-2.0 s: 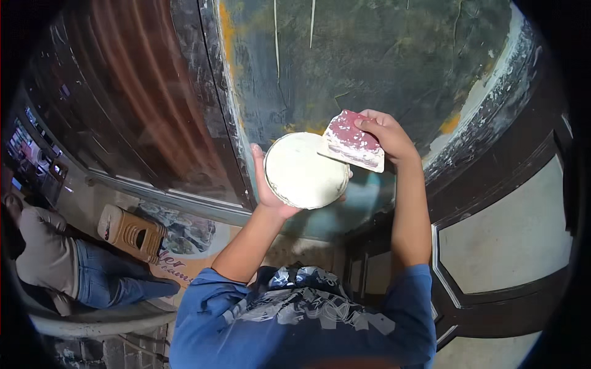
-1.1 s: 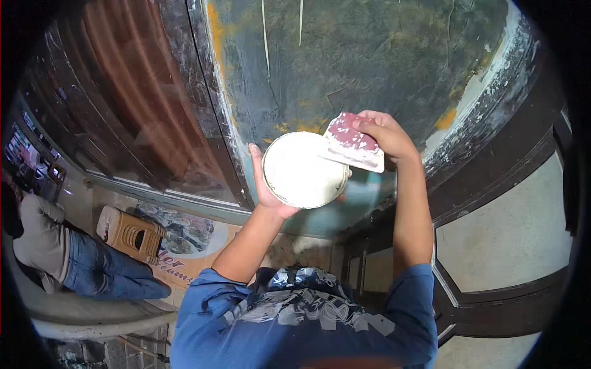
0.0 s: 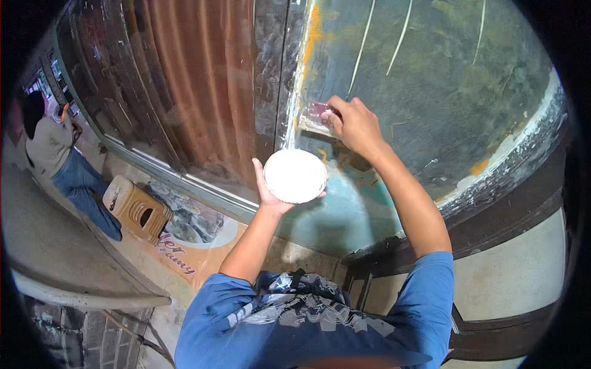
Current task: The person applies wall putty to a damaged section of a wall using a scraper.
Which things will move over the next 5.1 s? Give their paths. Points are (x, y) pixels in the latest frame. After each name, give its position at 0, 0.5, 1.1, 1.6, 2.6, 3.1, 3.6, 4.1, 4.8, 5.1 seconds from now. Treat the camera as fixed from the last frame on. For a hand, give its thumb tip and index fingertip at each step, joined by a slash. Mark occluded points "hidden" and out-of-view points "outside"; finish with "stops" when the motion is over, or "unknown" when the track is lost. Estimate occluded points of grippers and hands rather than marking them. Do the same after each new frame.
round tub of white putty: (295, 176) (275, 187) (265, 193) (269, 192) (263, 189) (261, 189) (263, 189) (263, 190) (264, 190) (275, 187)
red putty scraper: (317, 119) (306, 130) (308, 127) (308, 139) (314, 127) (316, 126) (314, 135) (309, 141) (317, 130) (320, 158)
left hand: (251, 158)/(300, 149) (229, 172)/(279, 159) (219, 178)/(271, 164) (221, 176)/(273, 163) (216, 174)/(269, 161) (215, 174)/(269, 160) (215, 174)/(268, 160) (215, 176)/(267, 161) (216, 175)/(268, 161) (226, 171)/(280, 158)
right hand: (326, 114)/(334, 108) (313, 129)/(319, 124) (319, 125)/(325, 123) (316, 135)/(322, 135) (321, 129)/(328, 129) (327, 129)/(331, 124) (324, 138)/(329, 135) (320, 142)/(321, 138) (328, 134)/(334, 131) (330, 143)/(330, 140)

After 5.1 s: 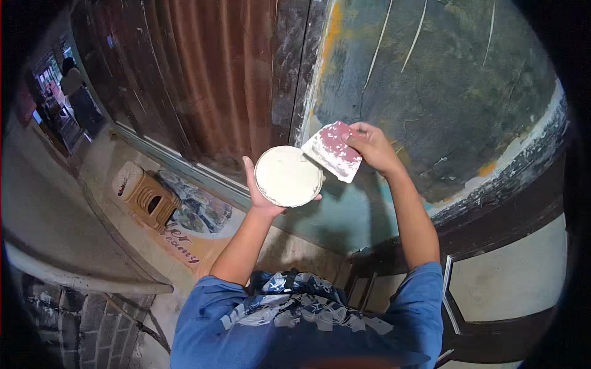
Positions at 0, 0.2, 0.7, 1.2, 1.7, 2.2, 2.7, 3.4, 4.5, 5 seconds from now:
round tub of white putty: (288, 176) (300, 178) (327, 182) (334, 179) (303, 185) (274, 173) (269, 172) (264, 170) hidden (257, 175)
red putty scraper: (333, 150) (345, 163) (377, 161) (370, 159) (335, 128) (330, 138) (329, 141) (329, 144) (335, 128) (336, 126)
left hand: (241, 157)/(295, 148) (253, 157)/(308, 149) (276, 160)/(336, 150) (285, 159)/(340, 147) (260, 170)/(306, 159) (230, 161)/(278, 147) (226, 160)/(275, 146) (220, 158)/(269, 143) unknown
right hand: (344, 136)/(344, 134) (347, 151)/(348, 150) (386, 147)/(382, 147) (382, 146)/(377, 149) (346, 125)/(351, 121) (339, 138)/(344, 136) (341, 141)/(345, 138) (342, 143)/(344, 140) (347, 132)/(348, 128) (347, 129)/(350, 125)

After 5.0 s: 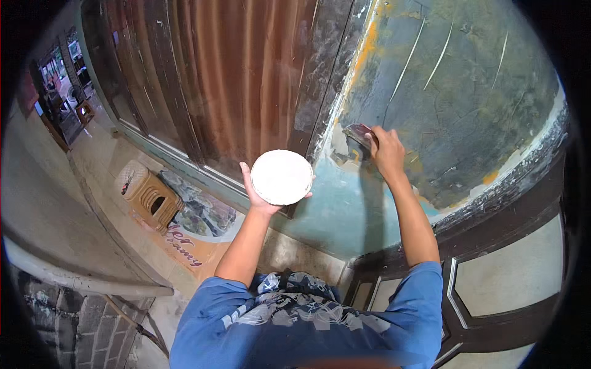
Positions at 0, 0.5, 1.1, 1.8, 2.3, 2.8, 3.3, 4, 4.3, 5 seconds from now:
red putty scraper: (358, 135) (362, 136) (354, 153) (364, 144) (361, 145) (355, 152) (348, 159) (349, 150) (346, 158) (336, 177)
right hand: (369, 138)/(372, 135) (371, 139)/(374, 137) (366, 153)/(371, 152) (373, 148)/(377, 145) (370, 148)/(375, 148) (367, 154)/(370, 151) (359, 159)/(360, 155) (360, 154)/(363, 151) (354, 162)/(356, 157) (341, 163)/(341, 165)

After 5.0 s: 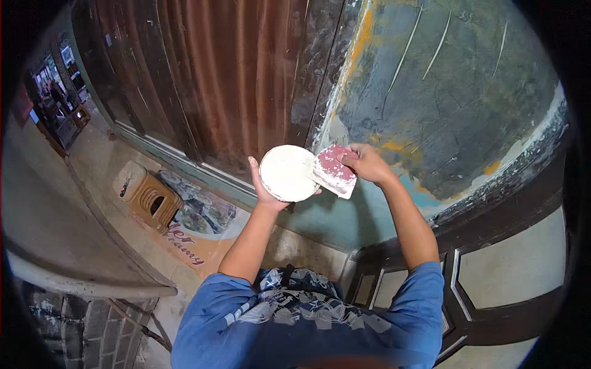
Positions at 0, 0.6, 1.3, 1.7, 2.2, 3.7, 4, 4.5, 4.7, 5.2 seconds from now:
round tub of white putty: (289, 173) (295, 174) (304, 180) (270, 182) (255, 176) (262, 174) (263, 176) (268, 176) (272, 176) (282, 171)
red putty scraper: (335, 170) (342, 166) (377, 145) (351, 143) (338, 131) (331, 147) (336, 134) (333, 139) (335, 135) (330, 164)
left hand: (246, 157)/(295, 147) (252, 157)/(301, 147) (259, 167)/(307, 153) (224, 179)/(267, 155) (211, 173)/(253, 149) (219, 165)/(264, 148) (220, 165)/(265, 148) (225, 166)/(270, 149) (228, 165)/(273, 150) (239, 157)/(285, 146)
right hand: (339, 155)/(339, 157) (349, 151)/(346, 153) (388, 140)/(380, 137) (363, 144)/(366, 139) (348, 136)/(349, 131) (345, 144)/(347, 143) (349, 139)/(349, 136) (345, 143)/(346, 138) (346, 140)/(346, 136) (335, 149)/(334, 152)

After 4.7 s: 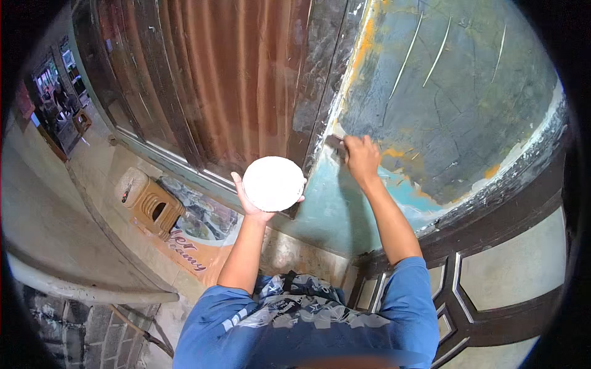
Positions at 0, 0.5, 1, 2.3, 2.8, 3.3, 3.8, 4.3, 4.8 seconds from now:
round tub of white putty: (273, 184) (283, 179) (304, 180) (267, 171) (266, 168) (266, 165) (269, 166) (273, 167) (276, 168)
red putty scraper: (335, 142) (330, 171) (348, 171) (340, 137) (341, 137) (344, 129) (343, 129) (341, 134) (338, 141)
left hand: (230, 174)/(274, 158) (241, 166)/(286, 154) (260, 164)/(308, 154) (226, 162)/(269, 146) unknown
right hand: (346, 146)/(346, 143) (335, 156)/(334, 158) (354, 156)/(351, 159) (352, 142)/(353, 137) (351, 139)/(352, 136) (356, 137)/(356, 131) (357, 137)/(356, 131) (354, 142)/(353, 135) (350, 147)/(350, 142)

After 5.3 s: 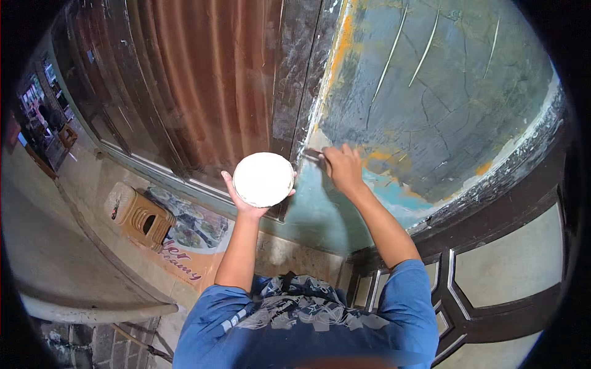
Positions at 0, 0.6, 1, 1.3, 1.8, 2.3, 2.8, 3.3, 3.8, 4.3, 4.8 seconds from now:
round tub of white putty: (263, 180) (278, 183) (301, 190) (315, 196) (313, 200) (289, 193) (265, 186) stops
red putty scraper: (314, 154) (327, 166) (346, 180) (359, 182) (365, 168) (330, 165) (317, 157) (317, 156) (314, 164) (317, 158) (322, 151)
left hand: (220, 173)/(262, 154) (233, 175)/(278, 156) (257, 177)/(304, 163) (272, 182)/(318, 168) (270, 189)/(316, 173) unknown
right hand: (327, 157)/(325, 152) (335, 151)/(332, 153) (351, 165)/(348, 168) (366, 169)/(360, 171) (377, 161)/(370, 157) (343, 169)/(342, 163) (331, 164)/(328, 158) (331, 165)/(327, 156) (329, 168)/(325, 162) (330, 163)/(327, 157) (334, 158)/(332, 151)

